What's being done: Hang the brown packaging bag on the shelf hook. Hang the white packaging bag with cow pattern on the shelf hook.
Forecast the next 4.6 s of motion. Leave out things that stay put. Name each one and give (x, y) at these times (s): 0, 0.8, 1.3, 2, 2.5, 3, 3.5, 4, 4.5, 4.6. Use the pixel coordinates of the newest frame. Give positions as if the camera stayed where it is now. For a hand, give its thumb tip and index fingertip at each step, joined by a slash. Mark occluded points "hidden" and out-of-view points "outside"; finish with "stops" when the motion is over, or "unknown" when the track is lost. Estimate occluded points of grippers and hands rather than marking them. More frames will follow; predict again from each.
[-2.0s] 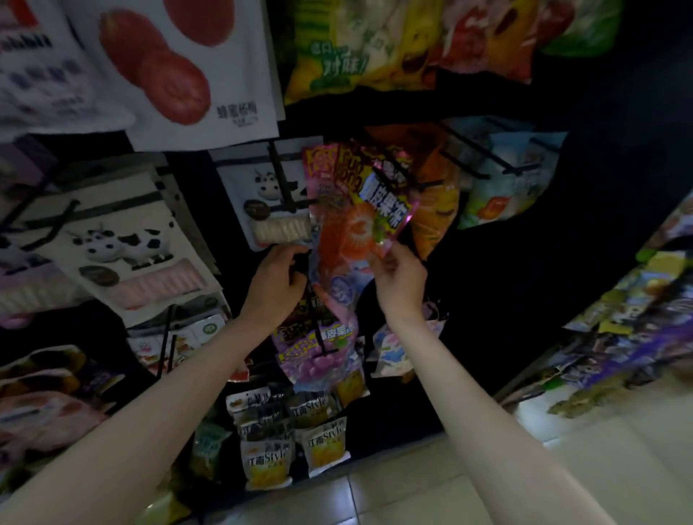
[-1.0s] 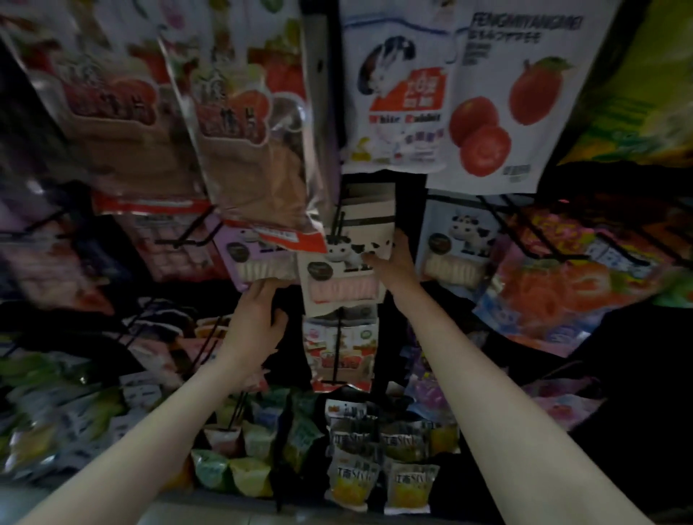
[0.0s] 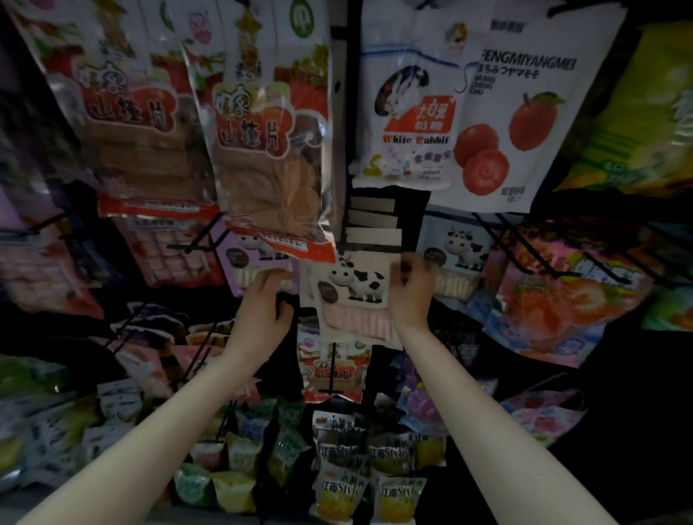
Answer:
brown hawthorn snack bag: (269, 128) (248, 128) (177, 322) (280, 468) (323, 392) (318, 389) (319, 395) stops
white cow-pattern bag: hidden hidden (296, 210) (296, 210) (296, 210) (296, 210) (296, 210) (308, 117) (308, 137) (313, 147)
white cow-pattern bag: (360, 294) (260, 306) (260, 306) (260, 306) (260, 306) (260, 306) (284, 282) (251, 309) stops
left hand: (283, 300)/(290, 275) (166, 244)/(161, 196) (110, 245)/(85, 250) (272, 429)/(278, 430) (309, 375)/(312, 367) (283, 358)/(293, 353) (286, 304)/(291, 293) (181, 265)/(188, 246) (178, 195)/(162, 151) (174, 159)/(133, 100)
right hand: (396, 262)/(393, 260) (280, 181)/(309, 156) (277, 354)/(286, 301) (302, 435)/(300, 442) (337, 377)/(336, 388) (345, 363)/(345, 367) (339, 300)/(335, 286) (296, 176)/(349, 135) (279, 121)/(310, 106) (281, 126)/(311, 121)

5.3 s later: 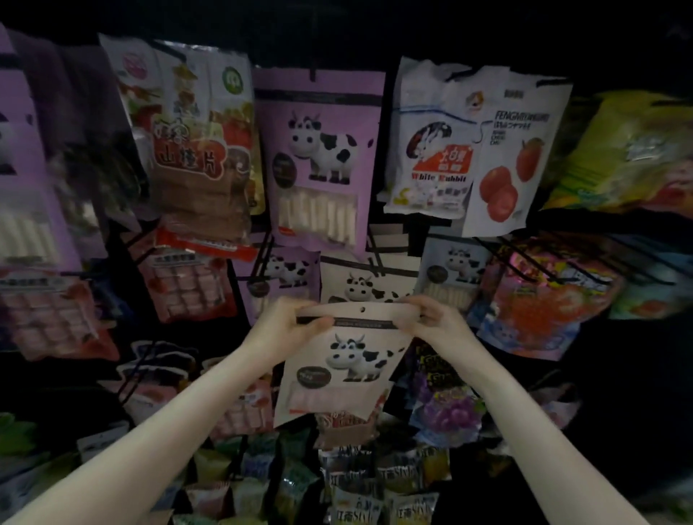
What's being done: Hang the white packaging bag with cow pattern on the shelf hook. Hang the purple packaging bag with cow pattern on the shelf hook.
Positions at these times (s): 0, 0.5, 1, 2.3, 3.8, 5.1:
white cow-pattern bag: (344, 363) (369, 324) (371, 325) (358, 318) stops
purple cow-pattern bag: (319, 160) (319, 160) (319, 160) (324, 166) (310, 403) (278, 369)
left hand: (334, 317)/(339, 318) (342, 276)/(342, 278) (328, 268)/(330, 271) (252, 292)/(265, 276) (246, 360)/(249, 350) (235, 304)/(230, 302)
right hand: (390, 318)/(391, 305) (399, 267)/(401, 269) (402, 262)/(404, 261) (350, 153)/(347, 161) (335, 347)/(330, 348) (318, 303)/(329, 329)

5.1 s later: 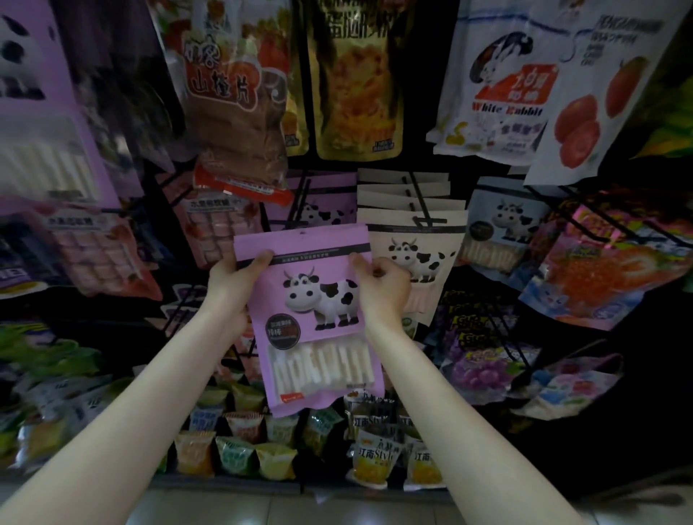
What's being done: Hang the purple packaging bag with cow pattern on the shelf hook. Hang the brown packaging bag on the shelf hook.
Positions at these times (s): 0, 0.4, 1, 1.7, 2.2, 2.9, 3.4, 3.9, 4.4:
purple cow-pattern bag: (314, 317) (312, 317) (306, 306) (310, 312) (320, 297) (318, 294) (300, 262) (309, 252) (309, 252)
left hand: (271, 250)/(266, 248) (260, 252)/(258, 251) (261, 236)/(255, 235) (267, 231)/(258, 201) (279, 225)/(278, 211) (278, 224)/(286, 211) (227, 227)/(233, 202) (283, 197)/(293, 170) (243, 201)/(252, 176)
right hand: (356, 253)/(367, 281) (348, 246)/(365, 278) (344, 236)/(362, 268) (342, 239)/(353, 265) (347, 230)/(363, 259) (346, 232)/(360, 260) (352, 223)/(352, 238) (359, 138)/(376, 111) (261, 94)/(276, 94)

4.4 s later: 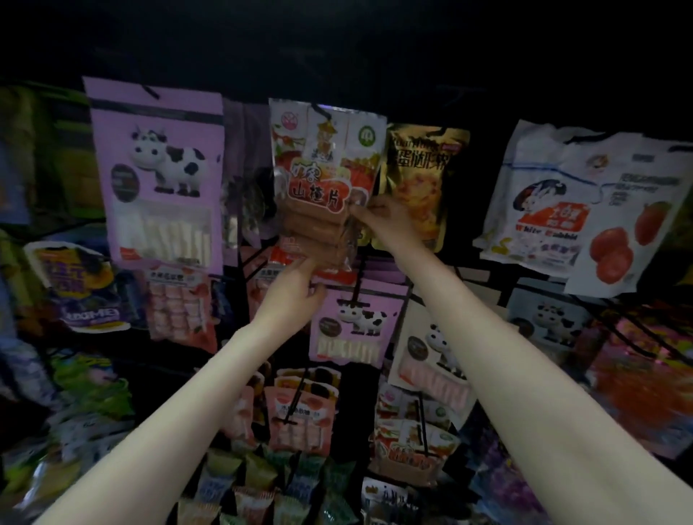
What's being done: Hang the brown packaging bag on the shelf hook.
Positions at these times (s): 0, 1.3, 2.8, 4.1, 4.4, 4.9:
brown hawthorn snack bag: (323, 186) (354, 460) (423, 465) (361, 448) stops
pink candy bag: (300, 420) (300, 420) (300, 420) (300, 420) (289, 415) (289, 439)
left hand: (320, 281)/(329, 261) (356, 419)/(357, 415) (396, 433)/(393, 437) (205, 436)/(222, 413) (210, 428)/(226, 405) (214, 406)/(232, 385)
right hand: (348, 204)/(357, 202) (406, 450)/(397, 430) (429, 436)/(425, 447) (323, 413)/(330, 380) (320, 407)/(321, 374) (316, 427)/(311, 428)

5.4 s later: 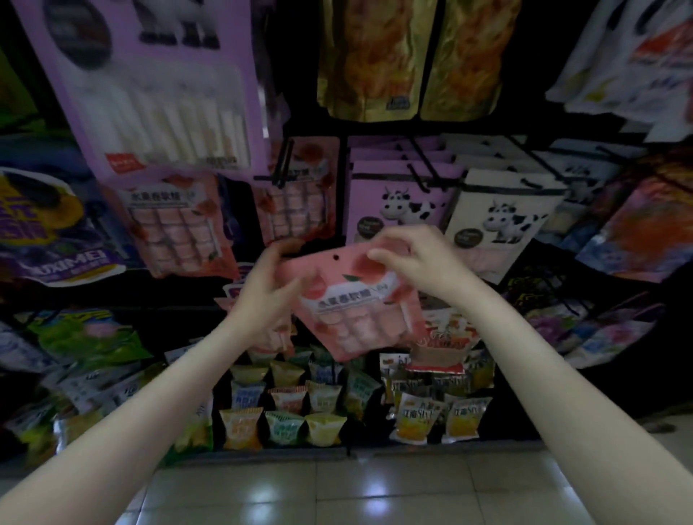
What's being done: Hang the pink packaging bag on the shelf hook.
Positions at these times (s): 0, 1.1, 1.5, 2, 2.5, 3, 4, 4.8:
pink candy bag: (352, 300) (297, 217) (282, 215) (282, 215) (282, 215) hidden hidden hidden
pink candy bag: (271, 333) (271, 333) (271, 333) (252, 324) (317, 336) (294, 244) (305, 211) (305, 211)
left hand: (312, 267)/(303, 242) (225, 260)/(223, 243) (241, 357)/(249, 321) (195, 383)/(205, 349) (281, 307)/(283, 311) (254, 233)/(250, 203) (298, 260)/(307, 218) (342, 247)/(358, 207)
right hand: (364, 250)/(364, 257) (308, 177)/(307, 175) (295, 309)/(290, 285) (274, 327)/(277, 336) (318, 297)/(314, 299) (321, 186)/(316, 181) (419, 237)/(419, 216) (428, 217)/(430, 229)

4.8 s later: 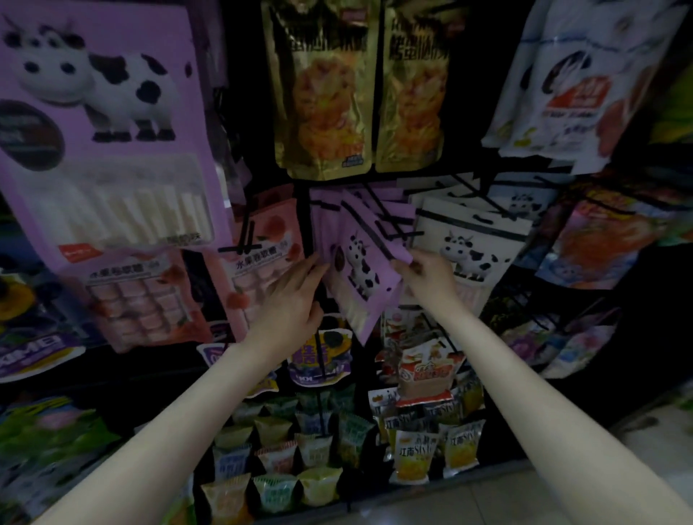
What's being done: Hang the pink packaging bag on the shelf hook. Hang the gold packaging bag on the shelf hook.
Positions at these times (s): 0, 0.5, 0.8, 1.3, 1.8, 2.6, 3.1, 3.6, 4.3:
purple cow-pattern bag: (366, 263) (387, 268) stops
gold candy bag: (417, 84) (417, 84) (420, 87) (475, 94) (482, 104) (369, 89) (351, 87) (322, 88) (365, 66)
gold candy bag: hidden hidden hidden hidden hidden (452, 44) (452, 44) (412, 88) (519, 110)
left hand: (314, 300)/(325, 259) (348, 240)/(358, 205) (362, 209)/(382, 187) (359, 226)/(386, 196) (381, 83)/(365, 38) (364, 52)/outside (353, 77)/(346, 11) (355, 145)/(359, 106) (435, 82)/(433, 31)
right hand: (392, 261)/(396, 270) (447, 186)/(439, 180) (419, 101)/(450, 85) (466, 100)/(467, 88) (482, 139)/(494, 93) (374, 107)/outside (397, 111)/(397, 66) (404, 110)/(439, 97) (533, 125)/(525, 138)

